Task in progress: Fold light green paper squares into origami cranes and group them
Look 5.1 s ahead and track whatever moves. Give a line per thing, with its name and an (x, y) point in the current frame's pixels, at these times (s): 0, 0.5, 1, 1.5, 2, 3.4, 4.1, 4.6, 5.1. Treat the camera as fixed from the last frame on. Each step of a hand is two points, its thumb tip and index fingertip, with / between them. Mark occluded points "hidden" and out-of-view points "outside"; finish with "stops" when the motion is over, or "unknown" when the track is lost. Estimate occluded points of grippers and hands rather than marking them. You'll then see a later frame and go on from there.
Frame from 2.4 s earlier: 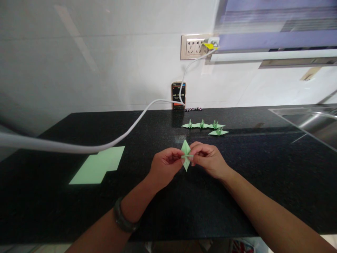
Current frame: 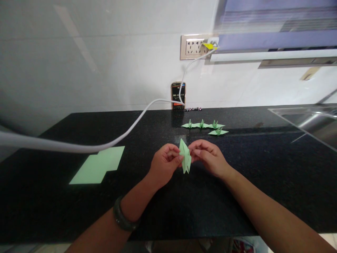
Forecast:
left hand: (184, 157)/(180, 153) (184, 158)/(180, 152) (186, 158)/(186, 162) (185, 154)/(186, 164) (184, 154)/(186, 155) (185, 156)/(185, 155) (186, 159)/(184, 159) (189, 157)/(191, 162) (188, 159)/(188, 167)
right hand: (194, 153)/(189, 151) (187, 158)/(187, 160) (187, 158)/(189, 161) (190, 163)/(184, 153) (188, 156)/(189, 156) (191, 155)/(186, 151) (188, 156)/(186, 157) (189, 153)/(187, 157) (187, 156)/(185, 155)

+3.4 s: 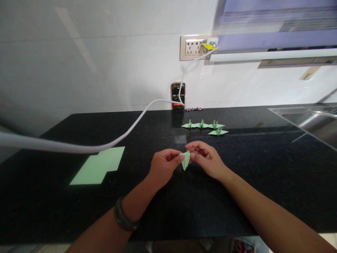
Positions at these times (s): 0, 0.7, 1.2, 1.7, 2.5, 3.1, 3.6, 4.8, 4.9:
light green origami paper crane: (185, 159) (186, 158) (185, 158) (183, 156) (184, 161) (182, 154) (177, 159) (186, 149) (186, 149)
left hand: (185, 156)/(185, 155) (186, 159)/(184, 159) (188, 157)/(191, 162) (188, 159)/(188, 167) (188, 164)/(189, 171) (179, 151)/(179, 157) (174, 147)/(177, 155) (187, 159)/(184, 157) (186, 159)/(184, 157)
right hand: (190, 155)/(186, 151) (188, 156)/(186, 157) (189, 154)/(187, 157) (187, 156)/(184, 155) (187, 156)/(188, 163) (184, 158)/(189, 163) (179, 167)/(181, 170) (188, 154)/(189, 158) (188, 154)/(189, 158)

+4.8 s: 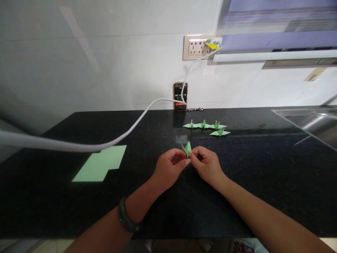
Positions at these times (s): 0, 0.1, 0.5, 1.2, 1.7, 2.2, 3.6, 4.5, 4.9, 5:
left hand: (188, 160)/(186, 157) (187, 160)/(186, 158) (184, 159)/(185, 156) (183, 158)/(186, 158) (184, 158)/(181, 153) (187, 159)/(185, 161) (186, 156)/(186, 153) (188, 162)/(182, 149) (188, 159)/(186, 154) (188, 159)/(185, 155)
right hand: (189, 155)/(191, 159) (190, 155)/(190, 159) (189, 157)/(188, 160) (188, 156)/(186, 154) (189, 156)/(188, 156) (189, 156)/(188, 159) (190, 154)/(189, 154) (189, 158)/(188, 155) stops

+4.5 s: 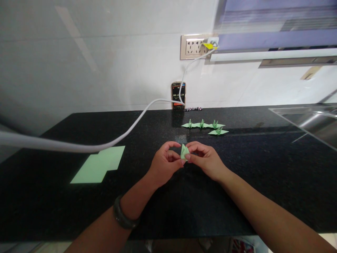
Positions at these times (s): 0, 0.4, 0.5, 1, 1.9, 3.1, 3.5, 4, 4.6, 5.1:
left hand: (187, 161)/(180, 148) (186, 158)/(184, 153) (186, 158)/(184, 154) (185, 157)/(182, 155) (181, 151)/(181, 149) (185, 157)/(185, 161) (187, 160)/(187, 158) (186, 159)/(186, 159) (186, 159)/(186, 159) (186, 160)/(183, 152)

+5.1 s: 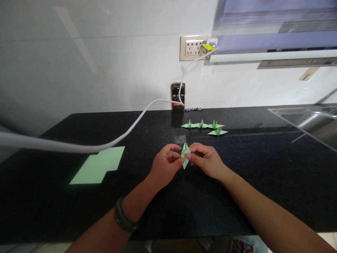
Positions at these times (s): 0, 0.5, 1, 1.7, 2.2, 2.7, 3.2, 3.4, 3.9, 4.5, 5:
light green origami paper crane: (185, 155) (184, 155) (184, 156) (183, 154) (184, 156) (180, 158) (182, 163) (183, 163) (182, 164) (183, 169) (182, 168)
left hand: (186, 160)/(182, 152) (185, 158)/(183, 155) (183, 155)/(181, 151) (185, 157)/(186, 156) (184, 157)/(184, 164) (181, 152)/(182, 159) (184, 154)/(185, 163) (185, 155)/(186, 162) (185, 157)/(186, 162) stops
right hand: (187, 156)/(186, 157) (189, 158)/(187, 157) (190, 160)/(187, 162) (186, 157)/(185, 158) (187, 157)/(188, 163) (187, 155)/(185, 153) (188, 157)/(185, 152) (188, 157)/(186, 148) (187, 160)/(185, 157) (188, 164)/(188, 160) (190, 163)/(189, 163)

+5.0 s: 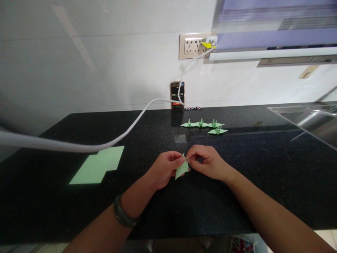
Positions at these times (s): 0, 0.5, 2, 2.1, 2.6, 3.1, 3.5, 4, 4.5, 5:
light green origami paper crane: (182, 167) (181, 164) (179, 163) (179, 163) (180, 161) (182, 161) (182, 154) (184, 153) (186, 160) (184, 153)
left hand: (186, 158)/(186, 160) (185, 157)/(186, 158) (183, 155)/(182, 156) (183, 155)/(182, 156) (183, 153)/(184, 153) (185, 157)/(183, 149) (181, 155)/(178, 142) (181, 153)/(180, 153) (184, 158)/(183, 166) (179, 152)/(184, 160)
right hand: (190, 162)/(188, 162) (191, 161)/(186, 161) (187, 160)/(186, 163) (187, 160)/(187, 163) (190, 153)/(185, 158) (187, 155)/(187, 159) (191, 146)/(188, 148) (187, 151)/(188, 155) (188, 159)/(188, 167) (189, 153)/(188, 160)

